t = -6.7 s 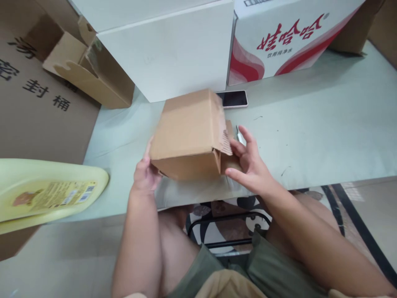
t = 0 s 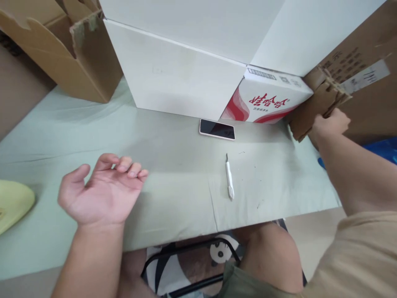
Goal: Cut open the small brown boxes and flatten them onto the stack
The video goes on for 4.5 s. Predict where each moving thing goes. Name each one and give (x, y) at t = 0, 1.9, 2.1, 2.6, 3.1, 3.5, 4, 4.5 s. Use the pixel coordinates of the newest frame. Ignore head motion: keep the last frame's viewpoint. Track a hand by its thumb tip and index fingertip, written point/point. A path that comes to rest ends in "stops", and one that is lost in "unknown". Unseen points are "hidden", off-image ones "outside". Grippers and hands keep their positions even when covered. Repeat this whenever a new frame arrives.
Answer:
small brown taped cardboard box: hidden (179, 182) (193, 171) (204, 175) (185, 162) (208, 153) (188, 184) (185, 186)
left hand: (94, 156)/(110, 162) (19, 181)/(92, 153) (83, 173)/(140, 155) (175, 155)/(164, 137) (124, 150)/(137, 140) (174, 164)/(177, 185) (130, 160)/(133, 145) (157, 167)/(146, 154)

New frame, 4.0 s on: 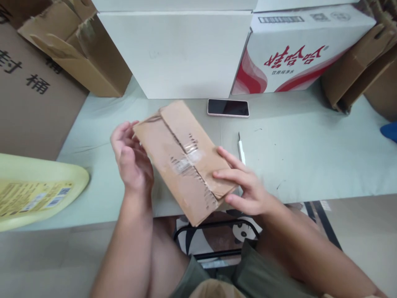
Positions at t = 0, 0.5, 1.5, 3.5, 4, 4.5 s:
white utility knife: (241, 151) (239, 150) (254, 185) hidden hidden hidden
small brown taped cardboard box: (185, 161) (187, 165) (200, 160) (211, 149) (200, 145) (191, 141)
left hand: (126, 140)/(132, 128) (155, 146)/(147, 137) (172, 150)/(166, 136) (162, 137)/(168, 139) (158, 137)/(157, 147) (128, 137)/(146, 138)
right hand: (223, 199)/(212, 175) (236, 156)/(233, 151) (231, 178)/(229, 168) (240, 158)/(230, 152) (254, 156)/(229, 150) (222, 166)/(230, 155)

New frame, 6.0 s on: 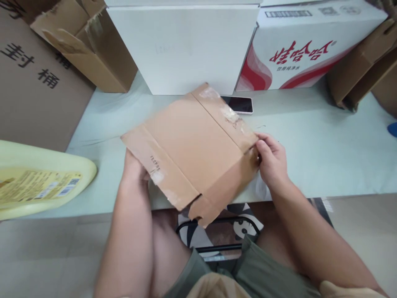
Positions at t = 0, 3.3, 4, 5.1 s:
small brown taped cardboard box: (192, 153) (344, 90) stops
left hand: (145, 129)/(152, 136) (170, 122)/(162, 126) (216, 155)/(210, 160) (223, 158)/(215, 162)
right hand: (255, 139)/(250, 137) (369, 81)/outside (220, 153)/(219, 153) (223, 157)/(220, 158)

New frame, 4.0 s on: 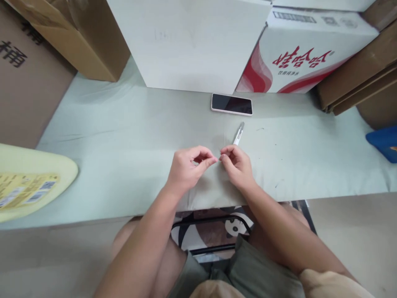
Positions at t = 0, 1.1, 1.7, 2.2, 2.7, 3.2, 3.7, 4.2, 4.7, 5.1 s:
left hand: (219, 158)/(212, 163) (226, 161)/(218, 165) (219, 154)/(212, 152) (218, 154)/(217, 157) (211, 149)/(215, 147) (219, 156)/(210, 158) (222, 158)/(215, 156) (222, 157)/(210, 166) (224, 157)/(216, 161) (219, 150)/(213, 155)

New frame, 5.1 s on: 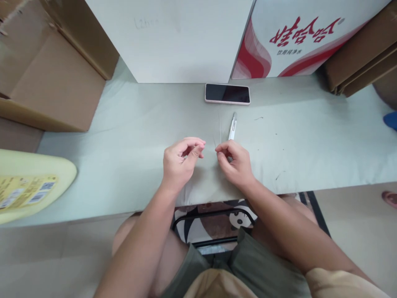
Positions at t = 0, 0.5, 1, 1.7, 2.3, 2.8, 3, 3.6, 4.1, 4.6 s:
left hand: (208, 144)/(205, 150) (204, 144)/(195, 146) (201, 140)/(194, 146) (219, 146)/(216, 150) (208, 146)/(218, 151) (197, 139)/(208, 151) (198, 138)/(208, 150) (197, 137)/(206, 150) (195, 137)/(204, 150) (193, 135)/(202, 149)
right hand: (220, 153)/(216, 155) (220, 153)/(216, 155) (221, 153)/(216, 155) (217, 151)/(216, 154) (219, 150)/(219, 157) (229, 138)/(234, 152) (224, 144)/(221, 150) (222, 147)/(219, 146) (224, 145)/(222, 145) (222, 142)/(221, 147)

